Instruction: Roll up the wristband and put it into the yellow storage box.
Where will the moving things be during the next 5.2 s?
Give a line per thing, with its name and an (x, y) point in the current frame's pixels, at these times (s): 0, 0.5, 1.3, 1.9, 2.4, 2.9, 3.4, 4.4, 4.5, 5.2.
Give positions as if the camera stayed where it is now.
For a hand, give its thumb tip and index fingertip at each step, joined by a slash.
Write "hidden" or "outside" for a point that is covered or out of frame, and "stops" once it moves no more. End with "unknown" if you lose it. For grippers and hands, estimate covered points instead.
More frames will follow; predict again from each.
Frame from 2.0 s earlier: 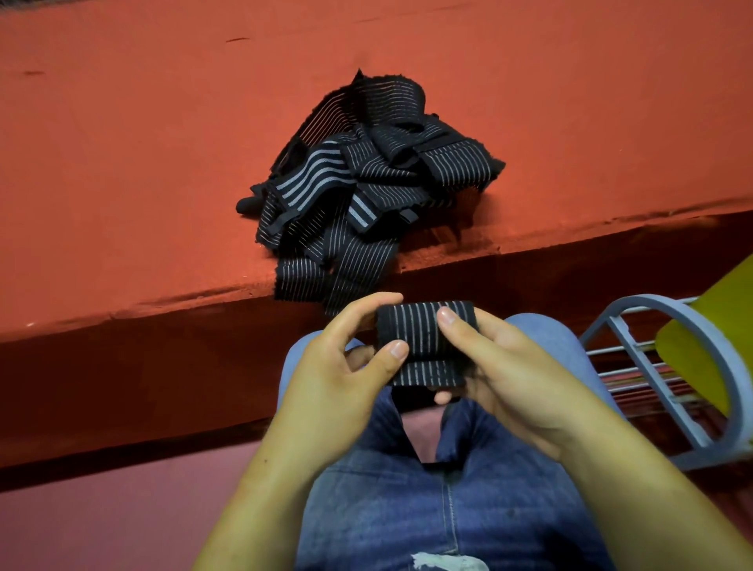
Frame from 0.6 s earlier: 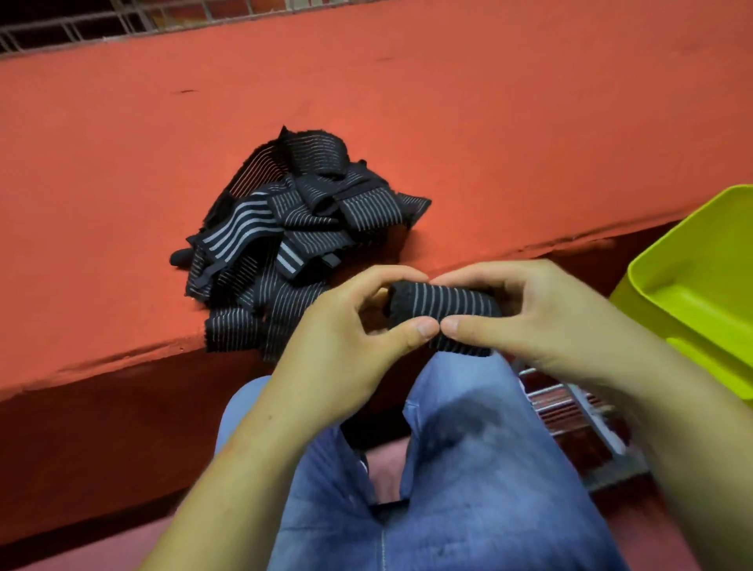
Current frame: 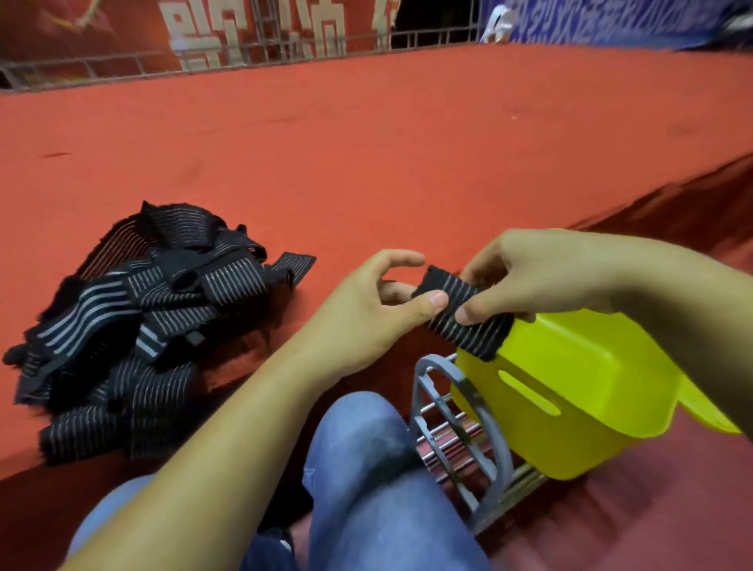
black striped wristband: (464, 312) (565, 302) (551, 315) (553, 329) (547, 318) hidden hidden hidden hidden hidden
black striped wristband: (235, 280) (235, 280) (235, 280) (235, 280) (235, 280) (235, 280) (235, 280) (285, 298) (300, 302) (314, 325)
left hand: (441, 298)/(429, 262) (477, 308)/(479, 303) (444, 292)/(463, 281) (439, 293)/(462, 279) (446, 285)/(453, 274) (349, 302)/(357, 294) (200, 289)/(198, 266) (240, 303)/(220, 279) (243, 305)/(216, 280) (244, 316)/(209, 286)
right hand: (454, 315)/(467, 317) (557, 302)/(584, 298) (546, 316)/(568, 312) (549, 332)/(562, 321) (533, 321)/(559, 321) (396, 267)/(418, 283) (251, 280)/(257, 267) (323, 323)/(324, 306) (339, 324)/(336, 300) (325, 283)/(314, 293)

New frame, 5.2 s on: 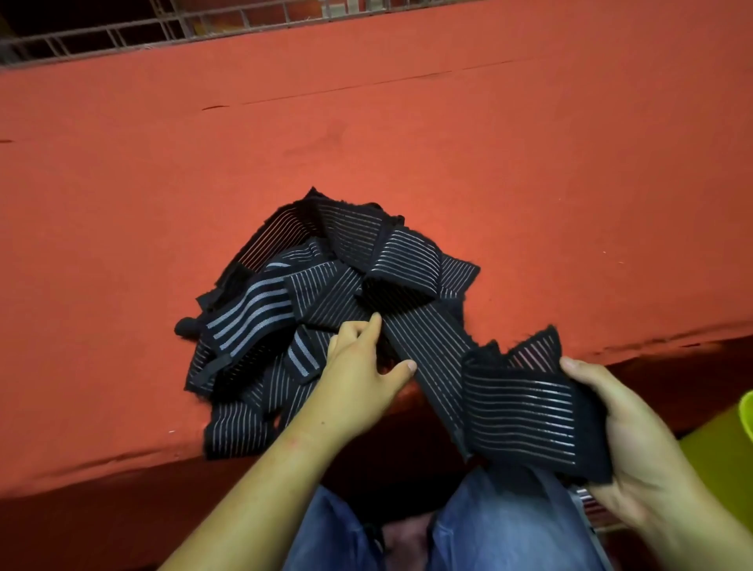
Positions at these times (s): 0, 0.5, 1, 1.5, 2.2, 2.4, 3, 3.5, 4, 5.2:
black striped wristband: (524, 412) (501, 421) (492, 486) (467, 506) (480, 521) (483, 527) outside outside outside outside
left hand: (413, 356)/(371, 302) (467, 435)/(478, 369) (411, 377)/(425, 365) (461, 465)/(460, 438) (387, 307)/(392, 295) (380, 309)/(388, 296) (383, 501)/(415, 473) outside/(363, 563) outside outside
right hand: (555, 360)/(529, 365) (546, 399)/(521, 383) (500, 419)/(460, 377) (435, 435)/(415, 421) (469, 458)/(449, 466) (485, 459)/(460, 467) (455, 502)/(414, 497) outside outside outside

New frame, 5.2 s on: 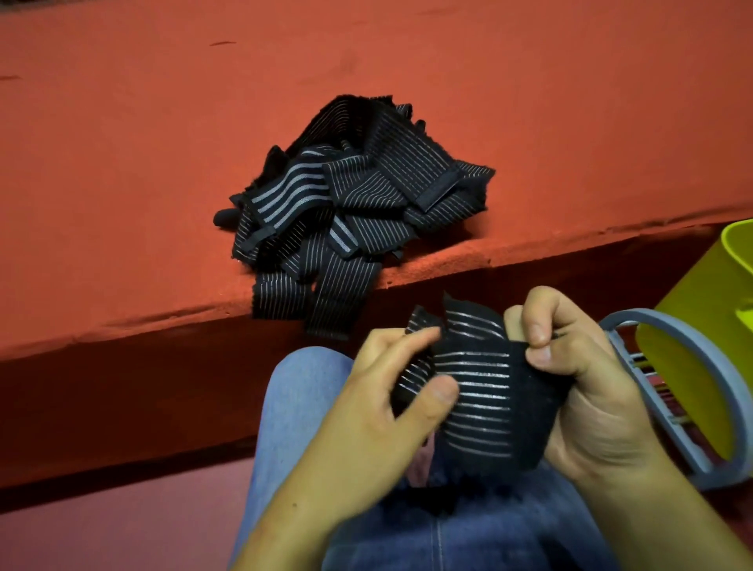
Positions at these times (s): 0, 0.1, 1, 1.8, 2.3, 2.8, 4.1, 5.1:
black striped wristband: (482, 394) (487, 394) (418, 396) (420, 396) (444, 378) (454, 388) (435, 366) (427, 362)
left hand: (452, 378)/(450, 333) (463, 382)/(460, 360) (420, 343)/(408, 345) (406, 350)/(397, 350) (397, 346)/(401, 358) (365, 336)/(351, 285) (424, 348)/(416, 313) (398, 347)/(397, 321)
right hand: (532, 363)/(547, 352) (531, 366)/(545, 356) (445, 324)/(398, 373) (430, 361)/(412, 367) (489, 315)/(468, 337) (506, 319)/(504, 366) (471, 373)/(456, 302) (457, 331)/(437, 326)

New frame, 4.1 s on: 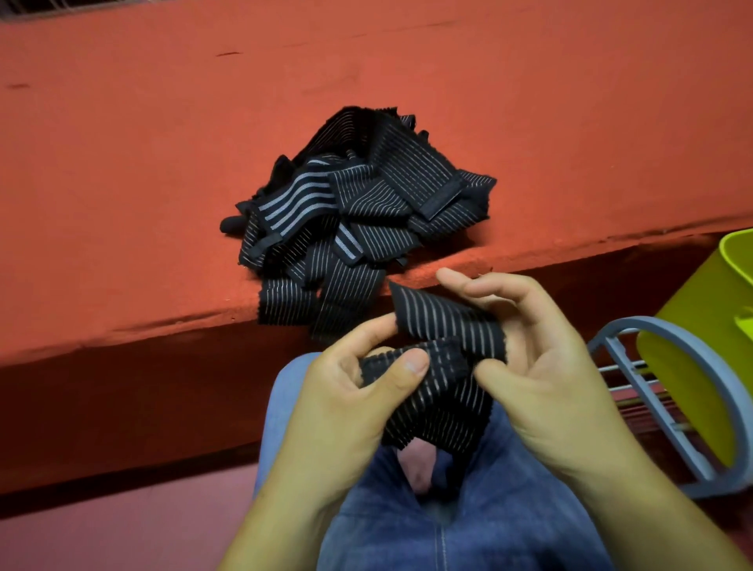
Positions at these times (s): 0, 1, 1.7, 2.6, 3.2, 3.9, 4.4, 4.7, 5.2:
black striped wristband: (441, 371) (433, 368) (424, 376) (431, 382) (426, 373) (427, 380) (428, 390) (430, 392) (430, 385)
left hand: (432, 354)/(423, 319) (406, 352)/(405, 327) (408, 343)/(406, 329) (404, 337)/(405, 331) (414, 343)/(405, 306) (399, 337)/(404, 322) (421, 347)/(427, 343) (422, 345)/(431, 345) (411, 324)/(423, 318)
right hand: (476, 378)/(462, 308) (462, 337)/(442, 332) (456, 351)/(412, 325) (451, 335)/(427, 354) (420, 359)/(406, 319) (460, 332)/(428, 336) (448, 340)/(416, 342) (453, 327)/(428, 352) (445, 342)/(420, 346)

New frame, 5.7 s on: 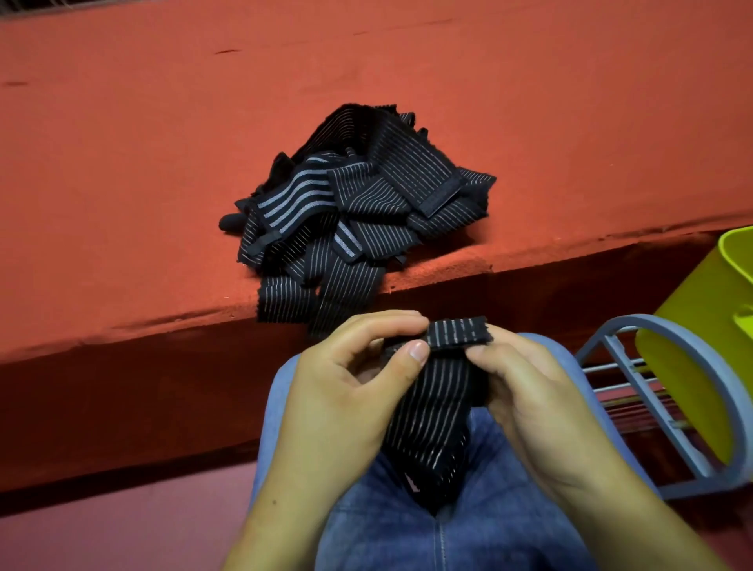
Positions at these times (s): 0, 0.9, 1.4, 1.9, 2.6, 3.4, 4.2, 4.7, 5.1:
black striped wristband: (435, 386) (434, 379) (432, 378) (433, 372) (424, 366) (457, 316) (438, 328) (429, 347) (431, 351)
left hand: (420, 351)/(429, 328) (416, 351)/(419, 321) (407, 349)/(415, 325) (401, 362)/(414, 335) (399, 336)/(403, 298) (404, 338)/(422, 347) (396, 335)/(397, 296) (403, 337)/(401, 307) (396, 348)/(403, 318)
right hand: (460, 345)/(425, 335) (461, 344)/(435, 345) (468, 324)/(429, 360) (445, 345)/(429, 347) (430, 342)/(413, 340) (479, 255)/(461, 263) (451, 283)/(435, 291) (450, 320)/(417, 330) (450, 304)/(421, 332)

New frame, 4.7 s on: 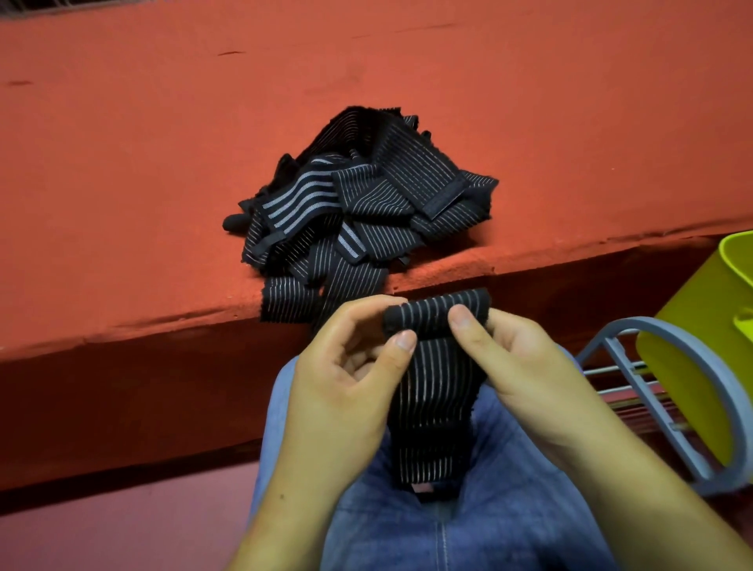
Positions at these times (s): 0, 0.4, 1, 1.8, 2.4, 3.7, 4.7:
left hand: (410, 337)/(408, 307) (402, 348)/(409, 318) (409, 332)/(394, 281) (395, 342)/(402, 308) (404, 339)/(390, 279) (402, 347)/(401, 306) (410, 349)/(399, 297)
right hand: (456, 321)/(422, 330) (456, 305)/(426, 333) (437, 329)/(418, 333) (463, 298)/(420, 338) (438, 337)/(415, 328) (455, 322)/(417, 347) (448, 331)/(427, 325)

